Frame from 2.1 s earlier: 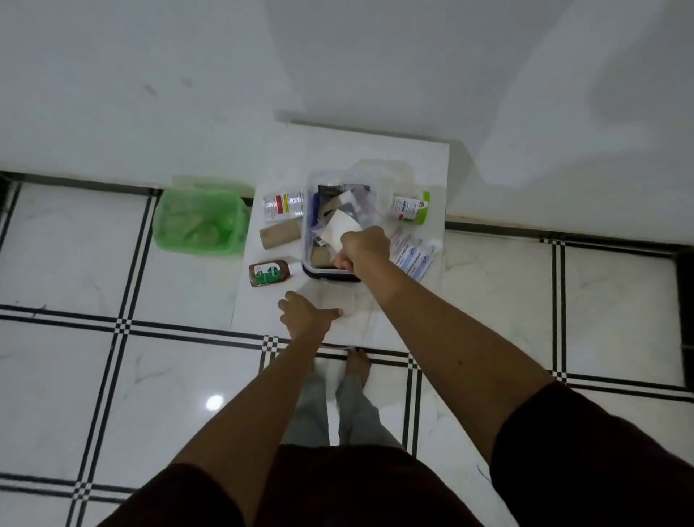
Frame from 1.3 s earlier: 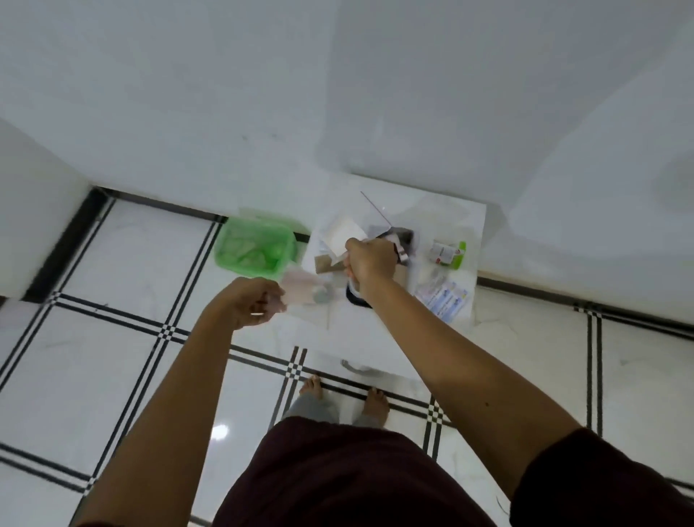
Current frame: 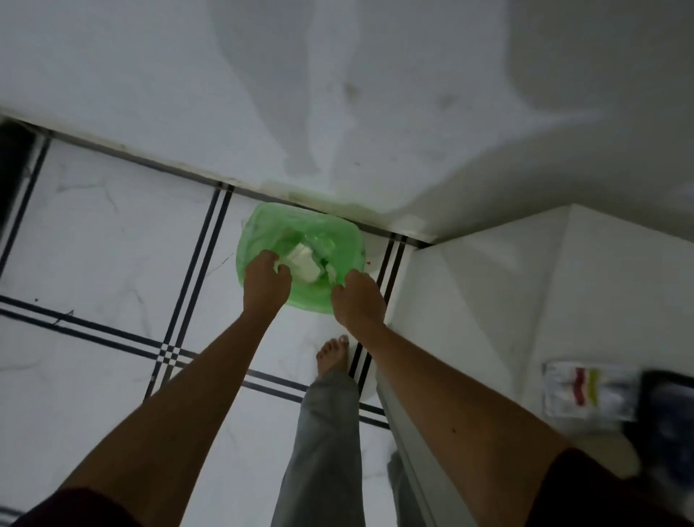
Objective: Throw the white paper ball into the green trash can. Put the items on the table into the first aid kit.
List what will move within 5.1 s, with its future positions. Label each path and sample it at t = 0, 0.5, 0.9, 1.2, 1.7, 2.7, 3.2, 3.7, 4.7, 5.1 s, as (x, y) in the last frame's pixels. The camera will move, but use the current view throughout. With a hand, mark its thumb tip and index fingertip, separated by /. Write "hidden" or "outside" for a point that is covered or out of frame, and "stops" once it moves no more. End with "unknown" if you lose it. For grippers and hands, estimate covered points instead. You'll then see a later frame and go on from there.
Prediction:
tan bandage roll: (605, 451) (605, 451) (605, 451) (605, 451) (607, 462) outside outside outside outside outside
brown antiseptic bottle with green label: (540, 521) (540, 521) (540, 521) (540, 521) (540, 521) (540, 521) (540, 521) outside outside outside
left hand: (281, 269)/(276, 259) outside/(615, 478) outside outside (642, 509)/(625, 440) outside outside outside outside outside
right hand: (342, 285)/(348, 287) outside/(647, 515) outside outside outside outside outside outside outside outside

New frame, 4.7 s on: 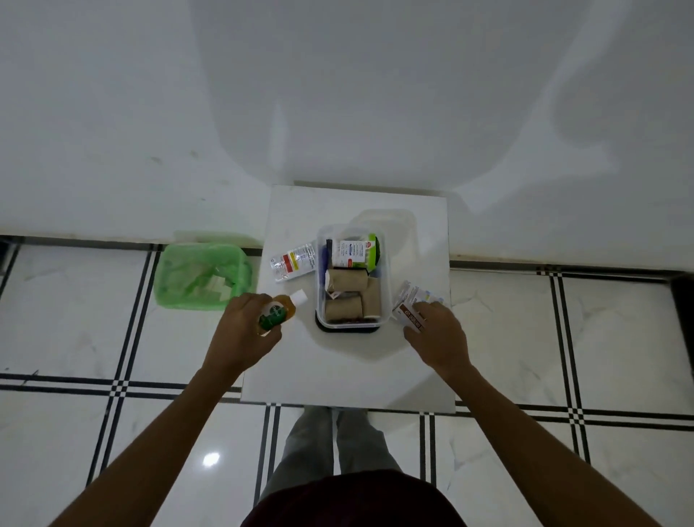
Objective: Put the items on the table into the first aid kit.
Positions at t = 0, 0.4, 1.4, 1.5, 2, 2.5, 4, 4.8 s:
brown antiseptic bottle with green label: (276, 312) (352, 303) (346, 301) (346, 301) (346, 301) (346, 301) hidden hidden
long white ointment box: (410, 316) (416, 276) (365, 267) (371, 257) (371, 258) (366, 263) stops
silver sachet with red and yellow stripes: (293, 262) (293, 262) (293, 262) (293, 262) (293, 262) (297, 259) (356, 302) hidden
blue and white plaster packets: (419, 298) (419, 298) (419, 298) (419, 298) (419, 298) (412, 305) (422, 264) (338, 297)
left hand: (277, 332)/(269, 305) (345, 316)/(354, 286) (349, 258)/(350, 230) (342, 259)/(341, 232) (336, 264)/(340, 241) (292, 266)/(285, 242) (350, 286)/(370, 273) (322, 290)/(321, 281)
right hand: (408, 327)/(415, 310) (403, 269)/(420, 257) (372, 275)/(391, 253) (378, 278)/(389, 258) (372, 280)/(387, 264) (408, 308)/(423, 287) (433, 269)/(431, 264) (356, 302)/(360, 287)

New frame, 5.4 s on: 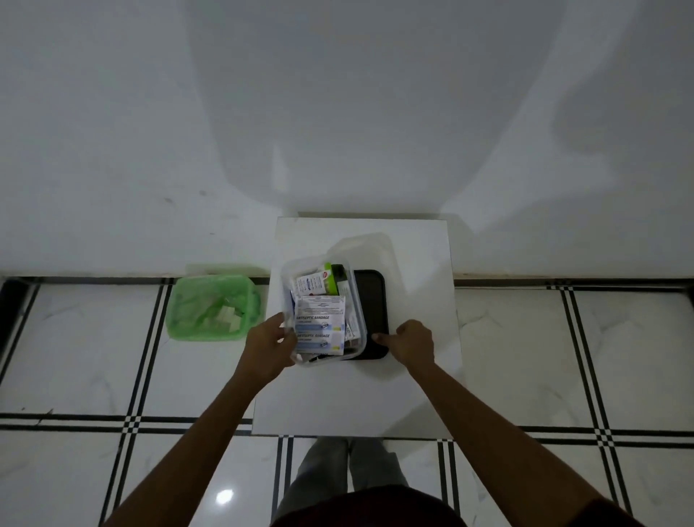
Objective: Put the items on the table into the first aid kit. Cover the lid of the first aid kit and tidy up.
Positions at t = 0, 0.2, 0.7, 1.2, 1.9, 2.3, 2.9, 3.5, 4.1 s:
black lid with first aid label: (370, 312) (365, 313) (407, 308) (361, 292) (346, 296) (345, 299) (348, 291) (351, 281) (350, 278)
left hand: (291, 332)/(302, 319) (282, 333)/(292, 319) (303, 325)/(311, 311) (313, 306)/(316, 293) (318, 309)/(309, 292) (315, 314)/(314, 303) (323, 301)/(325, 316) (345, 286)/(327, 258) (336, 274)/(329, 256)
right hand: (370, 336)/(400, 343) (372, 344)/(392, 348) (426, 318)/(425, 309) (325, 329)/(336, 304) (380, 297)/(383, 303) (380, 295)/(382, 299) (381, 297)/(380, 310) (367, 282)/(383, 257) (369, 279)/(380, 256)

